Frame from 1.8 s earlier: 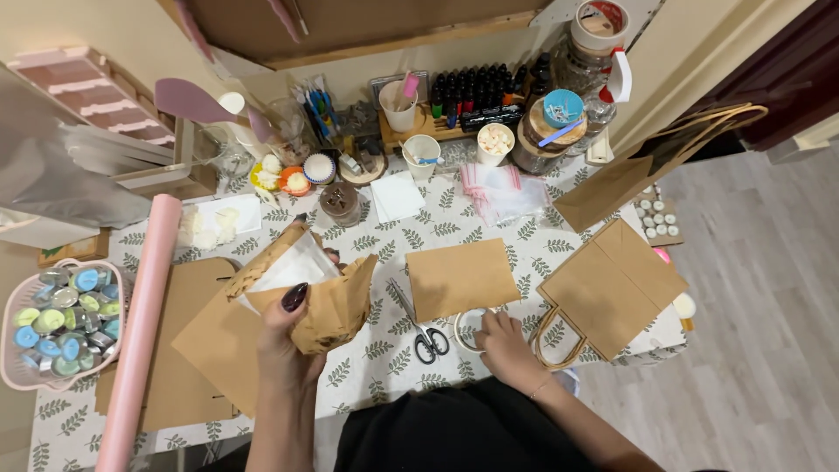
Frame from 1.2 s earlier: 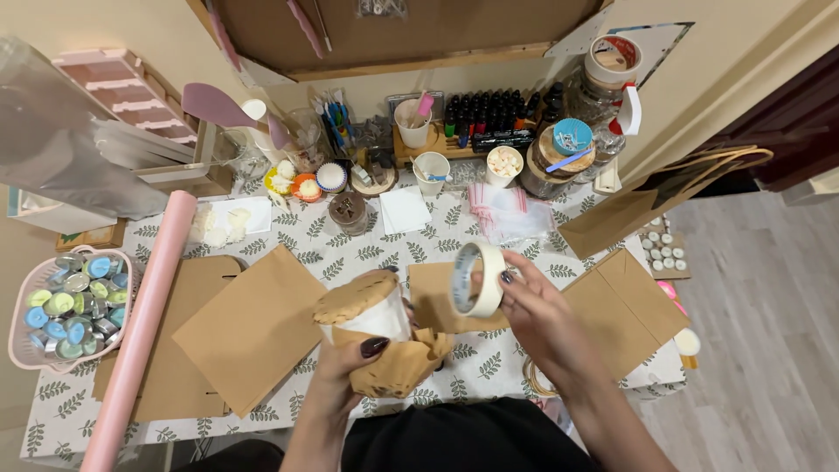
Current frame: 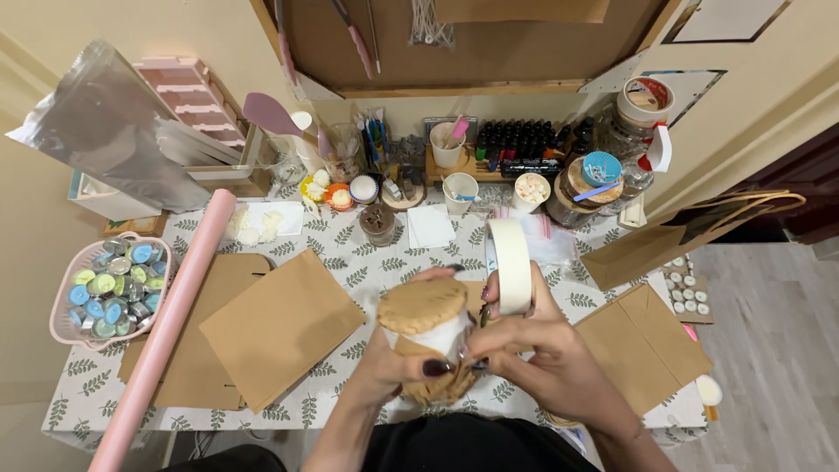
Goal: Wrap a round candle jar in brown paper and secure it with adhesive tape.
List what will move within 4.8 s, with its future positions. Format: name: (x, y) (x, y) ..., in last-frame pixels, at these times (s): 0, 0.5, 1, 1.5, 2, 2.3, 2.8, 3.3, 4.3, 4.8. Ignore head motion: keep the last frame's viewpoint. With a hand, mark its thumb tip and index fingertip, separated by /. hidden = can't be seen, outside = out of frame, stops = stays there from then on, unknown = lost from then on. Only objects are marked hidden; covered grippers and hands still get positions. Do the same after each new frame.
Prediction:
paper-wrapped round candle jar: (430, 337) (433, 338) (418, 338) (397, 351) (376, 354) (327, 327) (320, 306) (377, 335) (490, 367) (495, 372)
white adhesive tape roll: (509, 266) (506, 243) (452, 223) (405, 234) (375, 208) (489, 245) (498, 311) (493, 294) (501, 300) (504, 303)
left hand: (433, 363)/(448, 271) (427, 365)/(459, 273) (392, 349)/(437, 278) (372, 361)/(425, 310) (330, 336)/(408, 302) (281, 303)/(375, 251) (266, 314)/(345, 258) (379, 337)/(385, 282) (504, 407)/(501, 340) (511, 413)/(508, 351)
right hand: (480, 371)/(470, 358) (448, 340)/(470, 257) (416, 338)/(397, 238) (400, 353)/(367, 268) (380, 330)/(351, 230) (482, 255)/(472, 223) (493, 346)/(474, 315) (502, 311)/(492, 304) (520, 284)/(512, 282) (520, 308)/(511, 289)

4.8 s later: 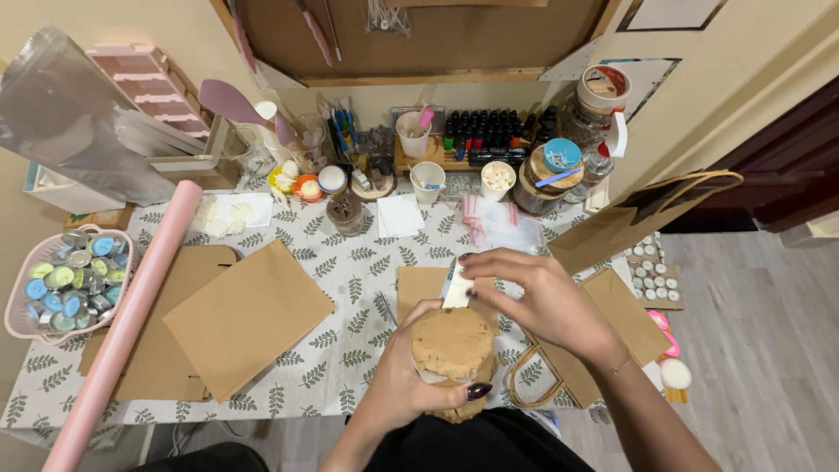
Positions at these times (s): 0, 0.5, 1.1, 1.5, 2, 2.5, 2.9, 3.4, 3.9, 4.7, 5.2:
paper-wrapped round candle jar: (452, 354) (464, 354) (462, 356) (464, 358) (458, 350) (428, 363) (390, 369) (315, 347) (265, 342) (192, 358) (204, 348)
white adhesive tape roll: (456, 285) (447, 285) (438, 287) (434, 290) (430, 285) (448, 290) (434, 297) (506, 238) (451, 313) (357, 260) (372, 285)
left hand: (465, 394)/(466, 334) (482, 396)/(465, 323) (478, 396)/(457, 322) (477, 399)/(456, 326) (470, 392)/(447, 317) (436, 410)/(444, 329) (396, 386)/(404, 317) (264, 354)/(332, 295) (234, 350)/(295, 304) (177, 377)/(219, 325) (192, 365)/(237, 312)
right hand: (477, 291)/(468, 273) (472, 300)/(465, 276) (467, 296)/(448, 278) (463, 295)/(453, 280) (461, 273)/(460, 264) (487, 237)/(490, 232) (502, 225)/(499, 224) (534, 238)/(538, 239) (487, 297)/(486, 300) (356, 298)/(359, 294) (350, 309)/(352, 304)

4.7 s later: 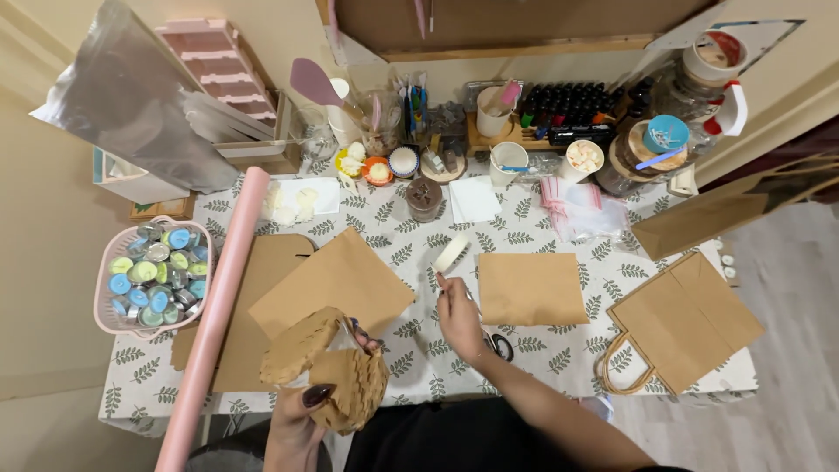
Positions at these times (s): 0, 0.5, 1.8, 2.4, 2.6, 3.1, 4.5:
paper-wrapped round candle jar: (325, 368) (341, 360) hidden hidden hidden hidden hidden
white adhesive tape roll: (451, 254) (460, 279) (455, 287) stops
small brown paper sheet: (531, 288) (531, 288) (448, 364) (475, 416) (467, 421) (467, 413) (456, 404)
left hand: (322, 391)/(338, 331) (343, 380)/(359, 318) (463, 373)/(471, 320) (463, 369)/(485, 344) (458, 381)/(483, 362) (401, 411)/(430, 372) (404, 392)/(396, 366)
right hand: (445, 293)/(447, 289) (432, 302)/(433, 297) (547, 392)/(523, 388) (472, 399)/(423, 338) (475, 404)/(413, 350) (467, 411)/(418, 355) (474, 438)/(425, 358)

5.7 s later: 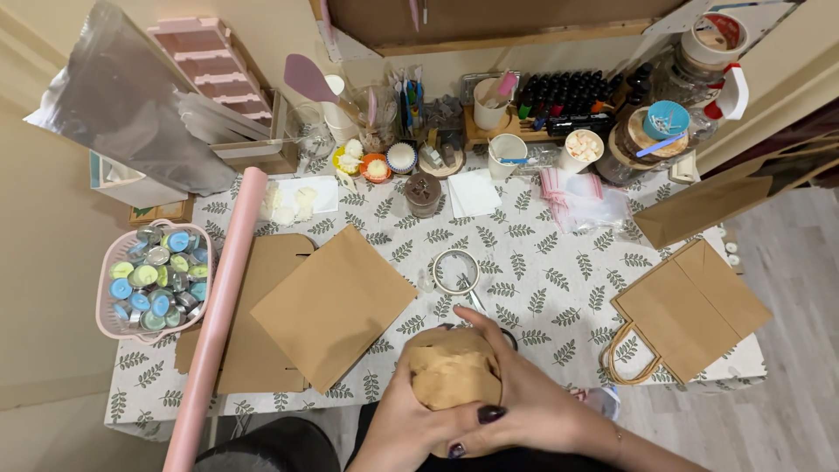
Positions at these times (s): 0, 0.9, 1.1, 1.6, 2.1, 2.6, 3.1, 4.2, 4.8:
paper-wrapped round candle jar: (454, 371) (440, 254) (436, 245) (448, 238) (533, 252) (555, 214) (549, 216) (587, 235) (583, 228)
small brown paper sheet: (454, 368) (444, 260) (440, 249) (448, 235) (533, 246) (555, 208) (549, 212) (591, 231) (586, 224)
left hand: (477, 408)/(450, 333) (460, 258)/(450, 218) (462, 249)/(439, 211) (481, 249)/(443, 214) (595, 277)/(505, 208) (602, 245)/(538, 184) (580, 243)/(509, 188) (618, 275)/(601, 195) (574, 246)/(584, 225)
right hand: (459, 449)/(453, 311) (475, 233)/(455, 175) (482, 223)/(456, 185) (497, 250)/(488, 190) (588, 268)/(540, 235) (601, 245)/(569, 193) (594, 217)/(542, 198) (621, 235)/(582, 212) (621, 232)/(578, 205)

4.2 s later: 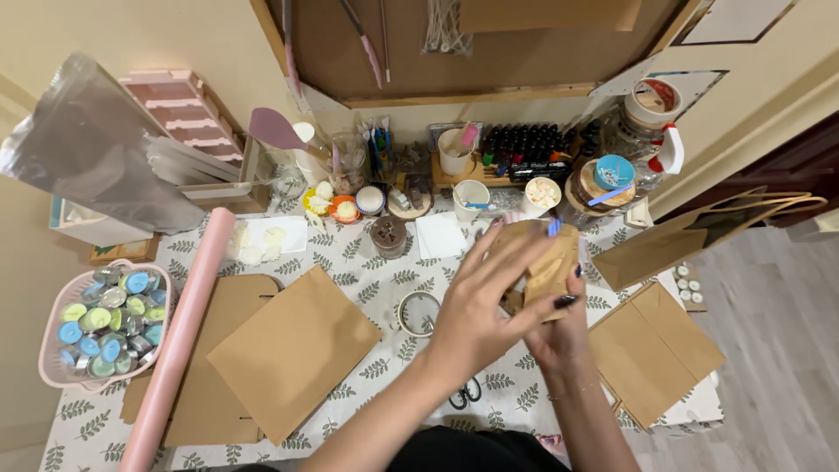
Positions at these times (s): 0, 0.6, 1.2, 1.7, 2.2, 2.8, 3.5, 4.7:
paper-wrapped round candle jar: (537, 269) (534, 262) (527, 246) (508, 250) (518, 259) (549, 282) (504, 268) (545, 241)
white adhesive tape roll: (419, 313) (419, 313) (419, 313) hidden hidden (440, 300) (464, 315) (483, 299)
small brown paper sheet: (541, 265) (536, 258) (531, 243) (512, 247) (523, 257) (555, 280) (509, 264) (553, 241)
left hand: (559, 308)/(539, 233) (524, 280)/(530, 260) (520, 271)/(518, 239) (508, 304)/(499, 252) (468, 307)/(460, 277) (431, 330)/(433, 317) (455, 340)/(454, 304) (473, 375)/(474, 348)
right hand: (573, 267)/(539, 246) (571, 265)/(532, 239) (573, 258)/(528, 224) (535, 254)/(511, 230) (547, 264)/(526, 242) (579, 294)/(552, 267) (539, 269)/(513, 248) (580, 242)/(539, 226)

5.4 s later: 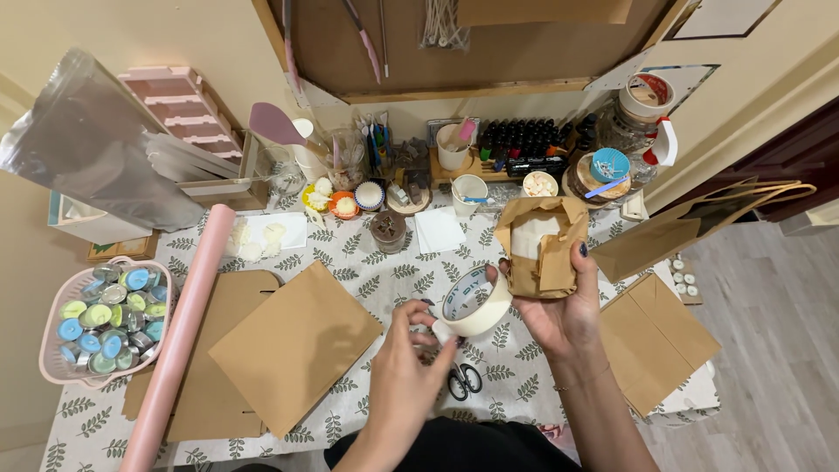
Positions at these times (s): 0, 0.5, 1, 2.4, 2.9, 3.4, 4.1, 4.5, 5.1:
paper-wrapped round candle jar: (543, 245) (554, 242) (495, 270) (464, 303) (452, 310) (466, 267) (500, 242) (489, 253) (477, 273)
white adhesive tape roll: (476, 300) (480, 296) (376, 327) (453, 400) (443, 412) (442, 365) (442, 348) (429, 337) (434, 348)
small brown paper sheet: (551, 245) (562, 245) (501, 266) (464, 303) (452, 310) (462, 267) (484, 236) (474, 248) (470, 265)
left hand: (456, 343)/(420, 305) (425, 347)/(424, 335) (364, 340)/(357, 326) (463, 283)/(477, 235) (436, 296)/(455, 229) (421, 250)/(394, 213) (492, 381)/(470, 366) (462, 342)/(445, 348) (459, 352)/(437, 350)
right hand: (579, 246)/(532, 229) (587, 244)/(537, 225) (522, 264)/(500, 254) (469, 340)/(470, 262) (461, 358)/(463, 282) (466, 318)/(480, 252) (488, 278)/(536, 227) (500, 282)/(527, 234) (508, 283)/(499, 242)

